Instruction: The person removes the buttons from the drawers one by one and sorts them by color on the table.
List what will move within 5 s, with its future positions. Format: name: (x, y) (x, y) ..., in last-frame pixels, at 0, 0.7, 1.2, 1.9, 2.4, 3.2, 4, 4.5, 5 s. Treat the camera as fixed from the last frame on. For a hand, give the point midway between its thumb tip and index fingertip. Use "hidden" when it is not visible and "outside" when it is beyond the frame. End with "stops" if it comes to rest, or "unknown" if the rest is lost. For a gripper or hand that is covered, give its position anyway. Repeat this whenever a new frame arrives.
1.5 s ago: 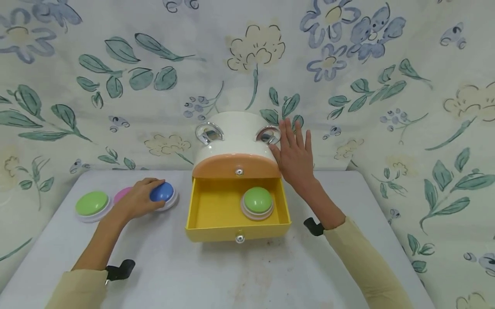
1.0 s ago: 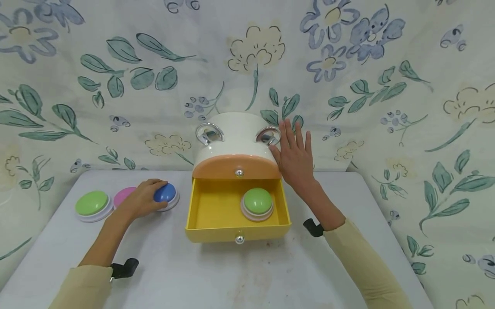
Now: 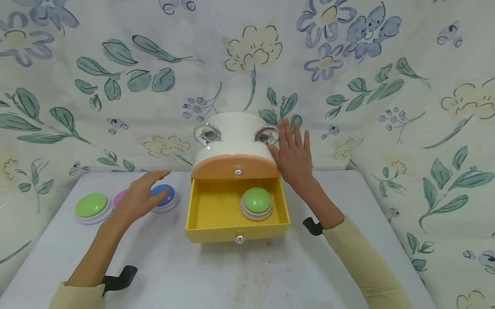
green round button: (257, 203) (257, 203) (257, 203) (258, 204) (257, 205) (250, 203) (174, 196) (143, 206) (109, 219)
left hand: (160, 182) (214, 192) (240, 200) (246, 203) (246, 202) (237, 201) (163, 197) (130, 208) (99, 218)

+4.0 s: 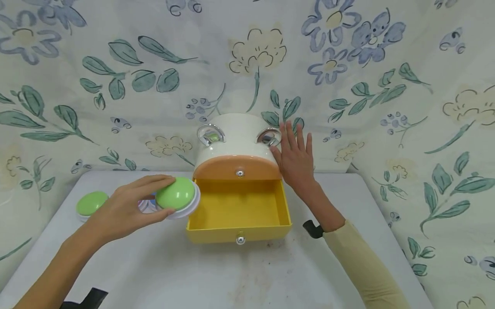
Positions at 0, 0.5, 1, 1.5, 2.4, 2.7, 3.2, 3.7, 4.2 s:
green round button: (177, 196) (146, 206) (111, 218) (87, 229) (81, 237) stops
left hand: (165, 197) (132, 207) (100, 217) (76, 226) (69, 233) (69, 233) (89, 220) (139, 230) (198, 252)

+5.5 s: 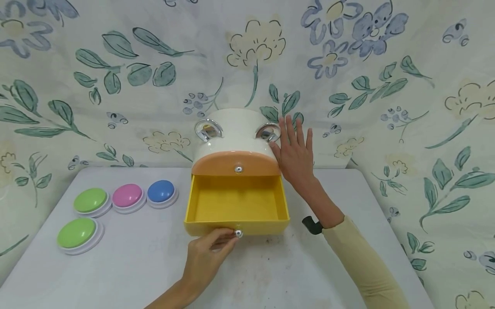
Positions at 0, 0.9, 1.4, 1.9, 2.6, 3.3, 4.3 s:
yellow drawer: (237, 207) (236, 188) stops
gray-green drawer: hidden hidden (242, 198) (242, 198) (238, 199) (238, 198) (236, 212)
left hand: (225, 236) (225, 199) (225, 190) (224, 195) (227, 202) (227, 202) (227, 230)

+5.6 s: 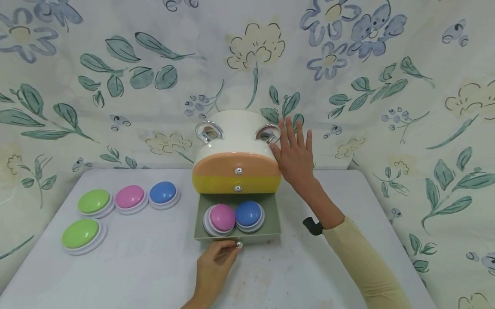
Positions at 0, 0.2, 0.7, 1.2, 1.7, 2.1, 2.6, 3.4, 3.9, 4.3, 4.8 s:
pink round button: (220, 219) (220, 219) (220, 219) (222, 219) (223, 219) (220, 218) (194, 211) (128, 226) (120, 230) stops
left hand: (226, 245) (220, 240) (206, 215) (212, 214) (214, 215) (211, 215) (186, 208) (120, 220) (111, 224) stops

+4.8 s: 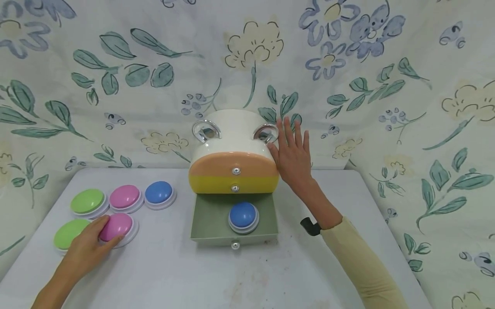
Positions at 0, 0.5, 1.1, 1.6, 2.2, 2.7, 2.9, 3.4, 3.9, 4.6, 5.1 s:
blue round button: (243, 216) (243, 216) (243, 216) (243, 216) (244, 216) (243, 216) (244, 216) (239, 214) (200, 212) (153, 224) (152, 227)
left hand: (107, 223) (112, 219) (176, 213) (213, 210) (229, 210) (233, 212) (233, 211) (228, 210) (189, 208) (145, 220) (144, 224)

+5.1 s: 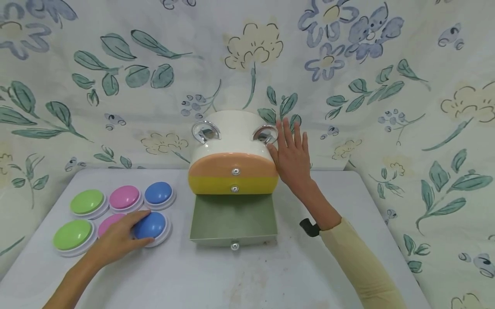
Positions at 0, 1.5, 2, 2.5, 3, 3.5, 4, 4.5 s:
gray-green drawer: (234, 221) (234, 221) (234, 221) (234, 221) (233, 220) (234, 220) (234, 214) (234, 208)
left hand: (143, 225) (150, 218) (183, 242) (216, 257) (220, 251) (222, 247) (221, 236) (222, 223)

